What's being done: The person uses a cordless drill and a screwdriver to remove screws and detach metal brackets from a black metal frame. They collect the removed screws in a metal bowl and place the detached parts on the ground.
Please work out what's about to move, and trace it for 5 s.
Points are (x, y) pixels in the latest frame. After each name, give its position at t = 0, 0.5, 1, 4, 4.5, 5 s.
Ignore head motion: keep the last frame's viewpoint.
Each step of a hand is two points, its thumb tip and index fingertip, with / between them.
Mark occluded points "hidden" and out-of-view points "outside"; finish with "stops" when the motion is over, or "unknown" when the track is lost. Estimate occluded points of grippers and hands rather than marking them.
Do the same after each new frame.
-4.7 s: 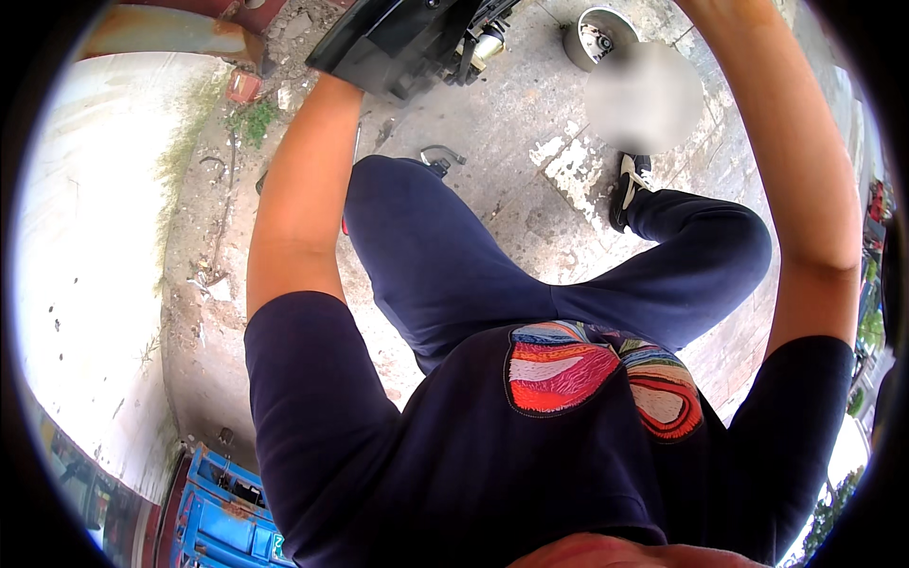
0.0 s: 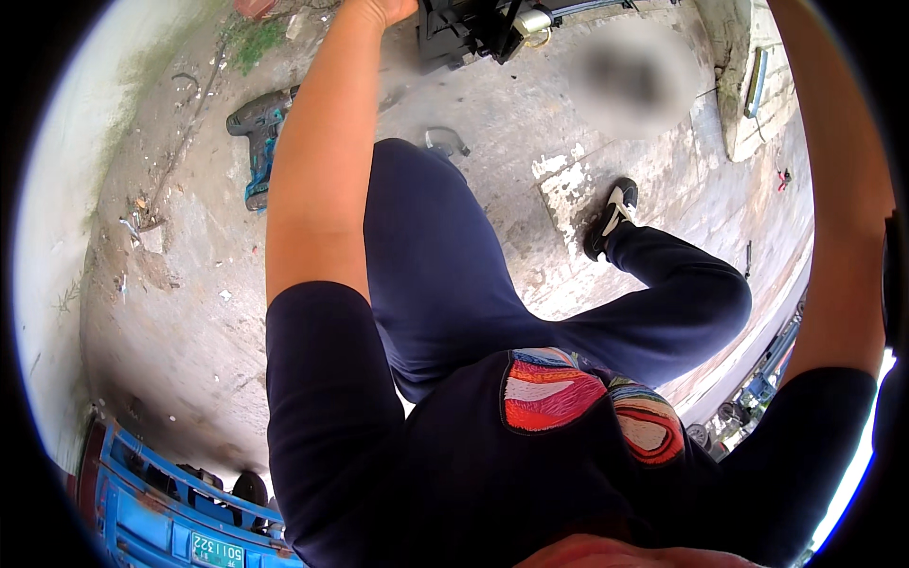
black metal frame with motor: (476, 26) (476, 22) (523, 12) (495, 5) (493, 17) (489, 28)
left hand: outside outside outside outside outside (350, 95)/(336, 66)

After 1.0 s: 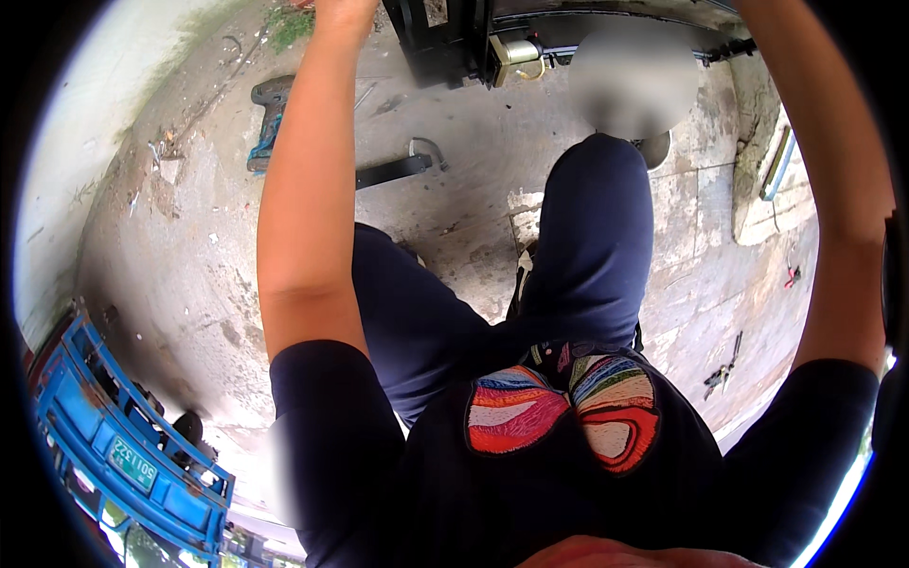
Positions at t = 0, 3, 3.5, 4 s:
black metal frame with motor: (466, 35) (460, 29) (457, 40) (452, 51)
left hand: outside outside outside (342, 94)/(339, 66)

